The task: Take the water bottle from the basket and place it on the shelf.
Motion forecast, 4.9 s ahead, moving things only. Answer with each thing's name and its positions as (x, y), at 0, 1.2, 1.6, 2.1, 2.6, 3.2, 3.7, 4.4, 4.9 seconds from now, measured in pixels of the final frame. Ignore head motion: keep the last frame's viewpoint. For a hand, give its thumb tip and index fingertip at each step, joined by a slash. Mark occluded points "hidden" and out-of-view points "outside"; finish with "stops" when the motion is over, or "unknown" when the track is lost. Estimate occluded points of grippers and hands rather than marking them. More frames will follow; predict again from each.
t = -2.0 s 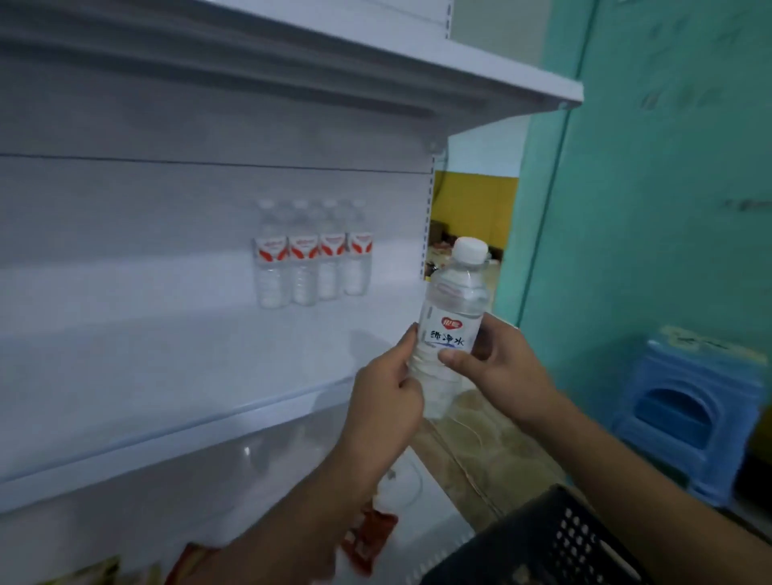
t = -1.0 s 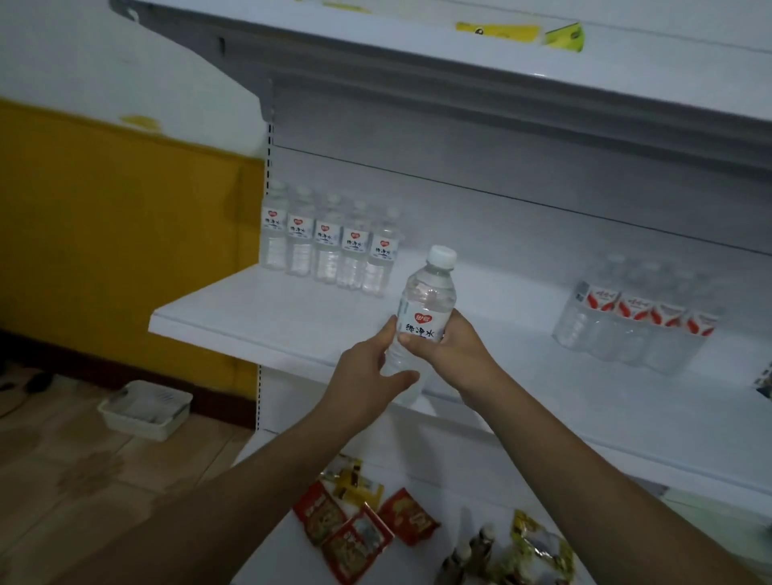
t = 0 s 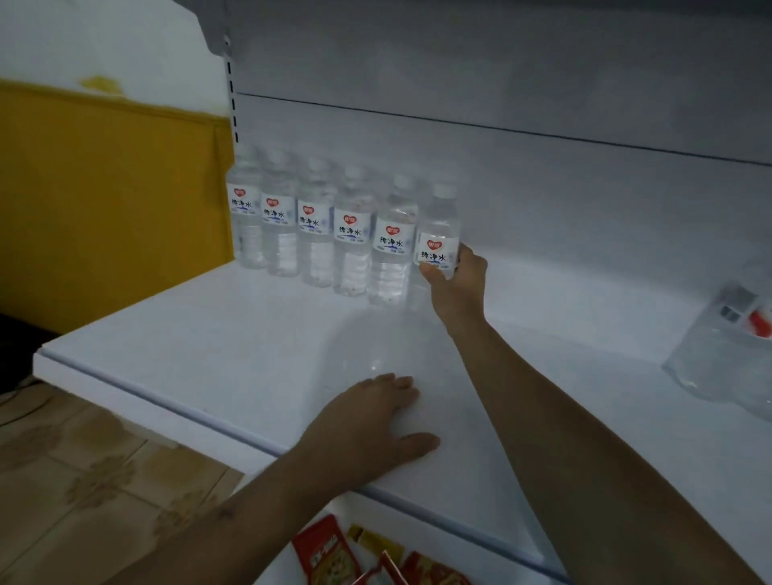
left hand: (442, 430)/(425, 371) outside unknown
right hand: (416, 264)/(440, 249) outside unknown

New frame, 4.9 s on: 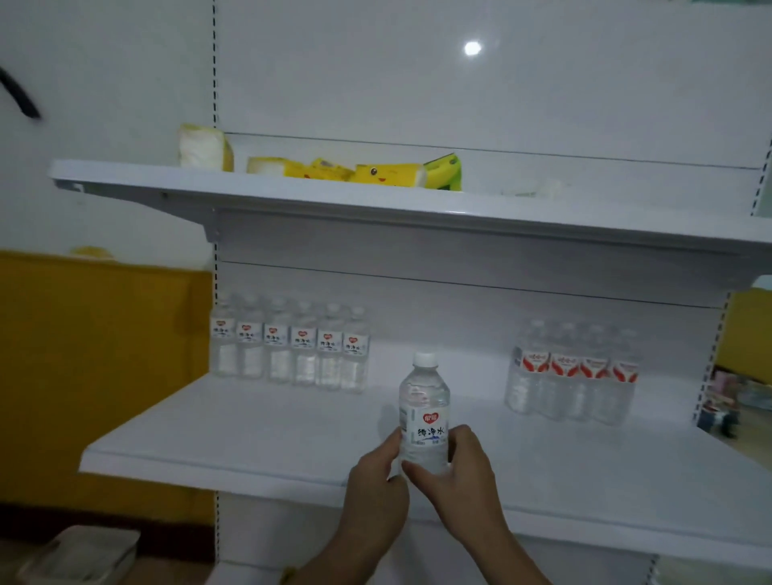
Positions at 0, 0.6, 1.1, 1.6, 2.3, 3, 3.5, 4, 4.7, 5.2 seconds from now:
water bottle with white heart-logo label: (425, 422) (415, 398) (391, 359) (383, 349) stops
left hand: (390, 489)/(422, 426) (406, 440)/(397, 401) (407, 455)/(391, 415) (406, 456)/(393, 418) (583, 525)/(562, 476) outside outside outside outside outside
right hand: (403, 464)/(434, 448) (398, 430)/(422, 417) (377, 383)/(400, 372) (369, 369)/(393, 361) (591, 459)/(616, 442) outside outside outside outside outside

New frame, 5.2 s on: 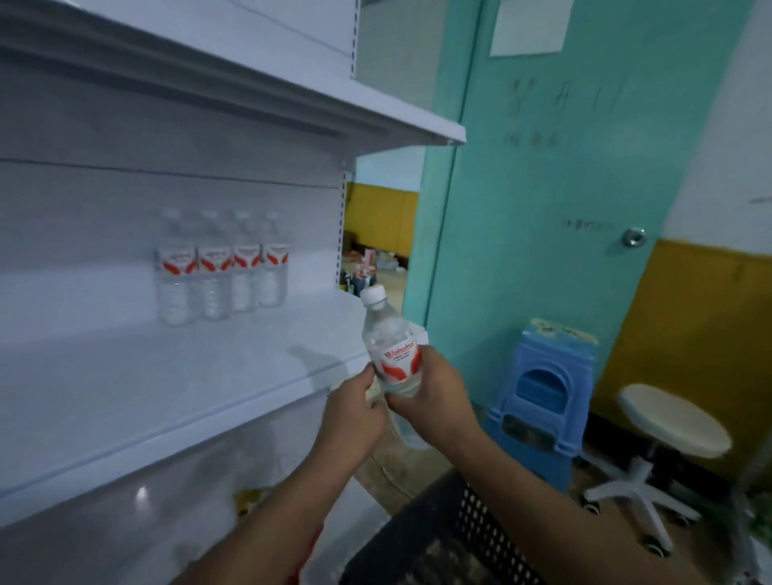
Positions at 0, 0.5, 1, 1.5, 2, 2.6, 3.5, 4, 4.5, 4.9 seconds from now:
water bottle with red Wahaha label: (398, 362) (68, 303) outside outside outside outside outside outside outside (6, 293)
left hand: (381, 392)/(385, 356) (54, 353)/(58, 295) outside outside outside outside outside outside outside (2, 392)/outside
right hand: (383, 395)/(399, 366) (47, 357)/(94, 308) outside outside outside outside outside/(48, 368) outside/(1, 338) outside outside/(33, 326)

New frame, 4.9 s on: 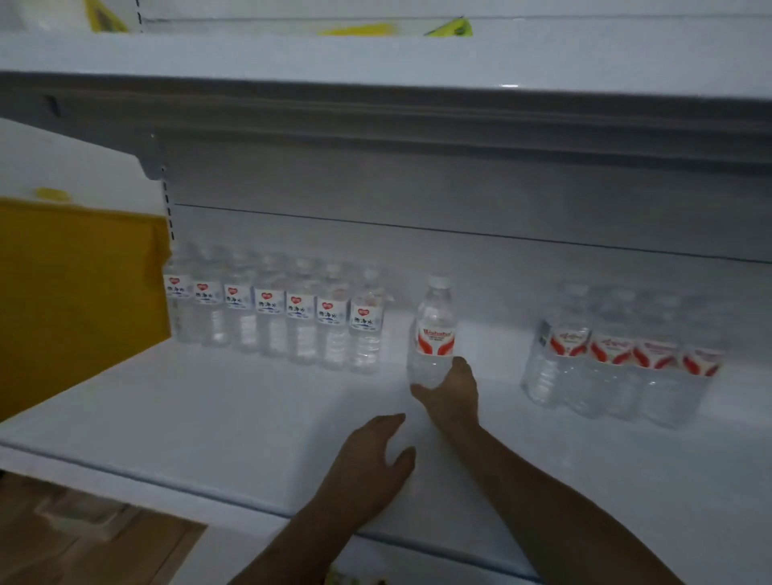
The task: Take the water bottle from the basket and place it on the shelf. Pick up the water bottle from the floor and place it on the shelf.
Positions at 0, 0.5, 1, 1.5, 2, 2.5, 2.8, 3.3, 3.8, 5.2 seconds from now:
water bottle with red Wahaha label: (434, 340) outside outside outside (741, 369) (735, 372) stops
left hand: (417, 441)/(407, 402) outside/(728, 530) outside outside/(736, 487) outside/(759, 547) (767, 576)/(742, 553) outside unknown
right hand: (410, 388)/(438, 368) (716, 483)/(749, 463) outside (747, 448)/(762, 444) (699, 418)/(709, 412) outside outside unknown

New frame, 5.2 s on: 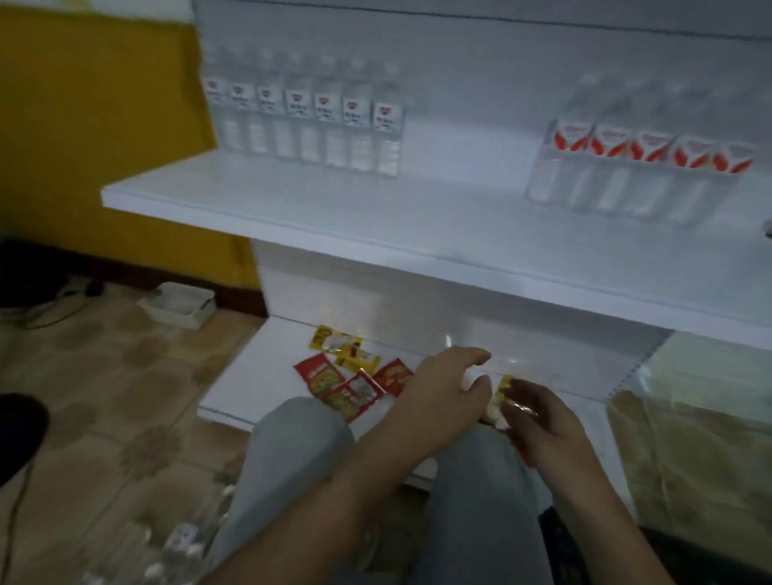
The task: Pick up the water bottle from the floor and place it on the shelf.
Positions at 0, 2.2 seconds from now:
left hand: (490, 375)/(493, 350) (210, 550)/(211, 540)
right hand: (504, 403)/(505, 380) (207, 550)/(232, 547)

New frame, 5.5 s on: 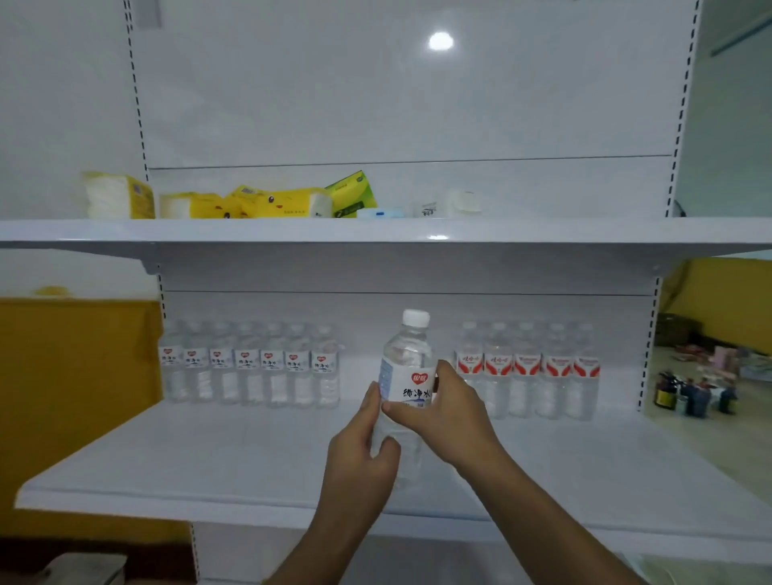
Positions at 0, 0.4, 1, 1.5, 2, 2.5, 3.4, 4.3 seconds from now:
water bottle with white heart-logo label: hidden (364, 403) (354, 379) (351, 365) (350, 366) (350, 366) (350, 366) hidden

